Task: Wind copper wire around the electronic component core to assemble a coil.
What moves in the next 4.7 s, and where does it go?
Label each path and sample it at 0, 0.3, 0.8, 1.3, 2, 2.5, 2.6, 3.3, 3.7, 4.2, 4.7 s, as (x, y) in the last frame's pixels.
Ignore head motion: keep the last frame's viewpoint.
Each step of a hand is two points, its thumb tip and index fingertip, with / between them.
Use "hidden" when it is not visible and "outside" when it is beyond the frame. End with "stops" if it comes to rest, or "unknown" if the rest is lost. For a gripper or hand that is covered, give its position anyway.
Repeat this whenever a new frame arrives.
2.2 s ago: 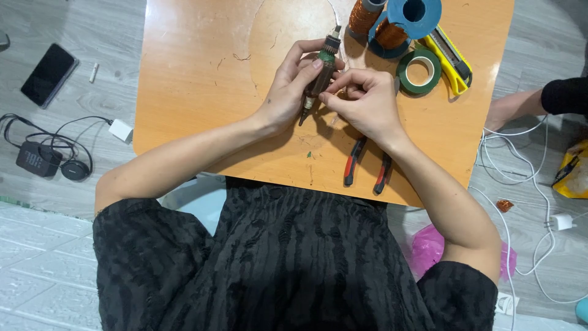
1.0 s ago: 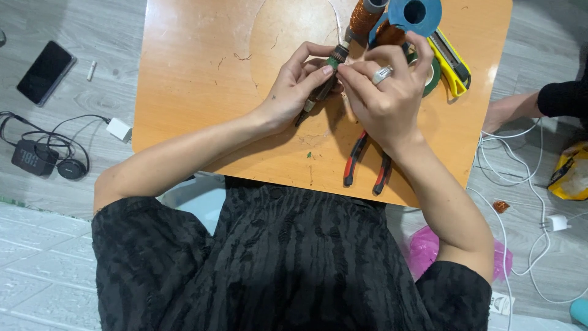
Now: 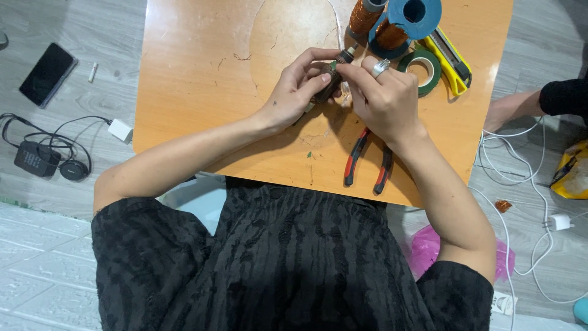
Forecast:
left hand: (330, 74)/(341, 54) (326, 72)/(335, 50) (327, 73)/(329, 52) (327, 72)/(330, 55) (328, 68)/(329, 54) (325, 67)/(326, 54) (325, 67)/(328, 53) (330, 68)/(329, 54) (330, 72)/(322, 54) (326, 68)/(316, 50) (322, 68)/(313, 49)
right hand: (348, 67)/(341, 65) (344, 71)/(338, 69) (344, 73)/(339, 74) (346, 72)/(338, 69) (346, 75)/(336, 73) (337, 77)/(335, 74) (339, 76)/(335, 75) (348, 73)/(338, 76) (339, 73)/(337, 75) (331, 83)/(333, 85) (323, 101)/(322, 101)

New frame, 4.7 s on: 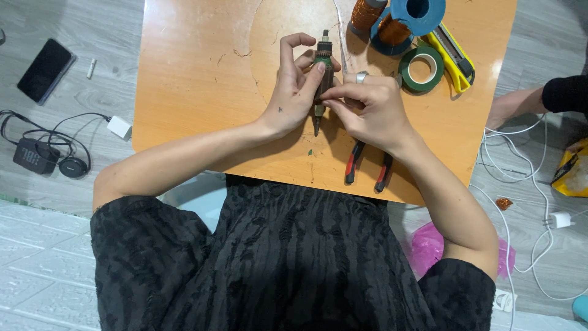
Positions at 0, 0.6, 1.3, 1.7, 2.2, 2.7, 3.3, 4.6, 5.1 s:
left hand: (323, 65)/(314, 45) (323, 64)/(313, 47) (321, 61)/(314, 45) (320, 62)/(315, 42) (321, 63)/(317, 41) (323, 91)/(325, 27) (321, 95)/(336, 35) (322, 100)/(342, 44) (327, 102)/(346, 46)
right hand: (324, 99)/(323, 99) (324, 107)/(323, 106) (331, 101)/(328, 100) (324, 99)/(329, 98) (330, 97)/(332, 98) (331, 95)/(334, 97) (332, 99)/(332, 101) (332, 82)/(332, 79) (336, 72)/(339, 71)

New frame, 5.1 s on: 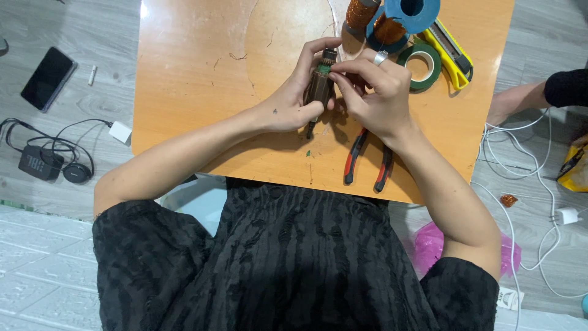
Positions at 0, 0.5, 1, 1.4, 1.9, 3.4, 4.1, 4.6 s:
motor armature with green tape: (320, 86) (320, 87) (321, 87) (320, 88) (325, 87) (332, 82) (325, 88) (324, 87)
left hand: (323, 101)/(340, 44) (321, 99)/(341, 45) (330, 78)/(338, 45) (329, 80)/(337, 34) (336, 96)/(341, 56) (335, 91)/(342, 46) (328, 84)/(339, 59) (327, 83)/(336, 59)
right hand: (331, 70)/(334, 69) (333, 69)/(336, 70) (333, 70)/(336, 70) (341, 74)/(335, 76) (345, 74)/(345, 81) (333, 106)/(342, 79) (324, 111)/(335, 85) (326, 110)/(335, 83)

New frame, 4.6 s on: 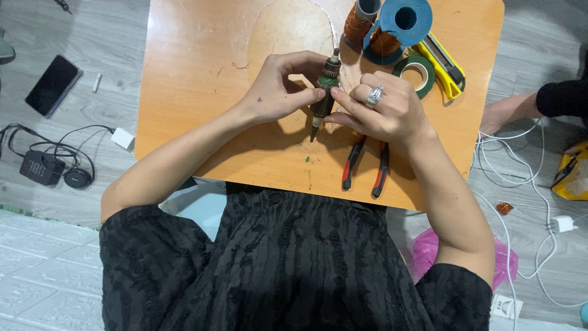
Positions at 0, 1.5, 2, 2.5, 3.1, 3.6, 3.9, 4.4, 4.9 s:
motor armature with green tape: (324, 96) (315, 95) (314, 89) (312, 81) (313, 76) (313, 76) (315, 76) (322, 75) (323, 73)
left hand: (327, 91)/(336, 69) (316, 79)/(320, 69) (312, 73)/(313, 67) (307, 66)/(310, 60) (308, 63)/(309, 51) (306, 64)/(308, 54) (309, 64)/(313, 50) (315, 61)/(322, 47) (325, 86)/(318, 43)
right hand: (326, 118)/(335, 92) (326, 96)/(323, 92) (322, 106)/(318, 104) (327, 102)/(324, 103) (328, 99)/(326, 98) (328, 100)/(324, 99) (331, 96)/(329, 97) (335, 92)/(333, 94) (334, 91)/(334, 91)

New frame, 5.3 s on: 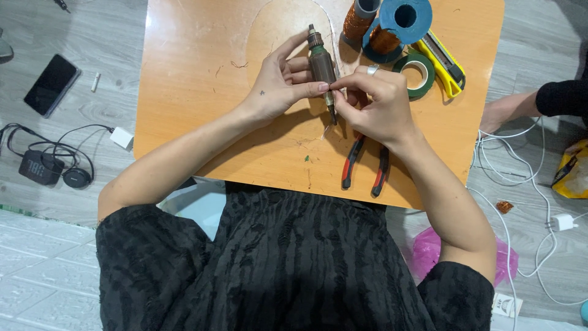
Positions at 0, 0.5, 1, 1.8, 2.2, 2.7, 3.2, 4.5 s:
motor armature with green tape: (322, 71) (322, 72) (324, 71) (321, 78) (322, 80) (324, 88) (325, 89) (324, 95)
left hand: (327, 89)/(312, 31) (330, 95)/(316, 25) (328, 91)/(319, 33) (321, 95)/(323, 36) (320, 98)/(325, 39) (320, 107)/(335, 49) (319, 107)/(335, 55) (324, 113)/(336, 56)

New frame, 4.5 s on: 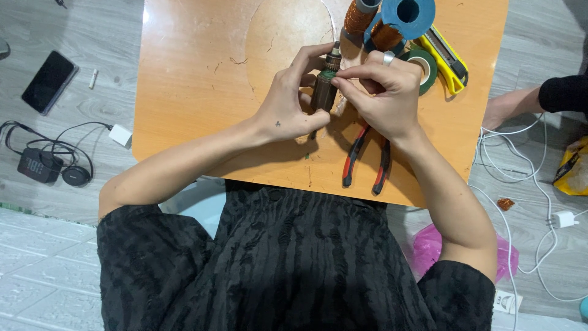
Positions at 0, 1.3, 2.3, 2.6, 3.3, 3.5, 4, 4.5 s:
left hand: (324, 109)/(337, 51) (331, 84)/(333, 46) (329, 83)/(333, 43) (328, 85)/(335, 50) (320, 86)/(329, 59) (320, 84)/(326, 62) (314, 89)/(324, 63) (316, 81)/(315, 62)
right hand: (331, 74)/(338, 74) (334, 75)/(339, 74) (341, 81)/(339, 82) (346, 82)/(340, 84) (336, 94)/(334, 88) (334, 94)/(332, 90) (332, 91)/(331, 90) (326, 93)/(327, 93)

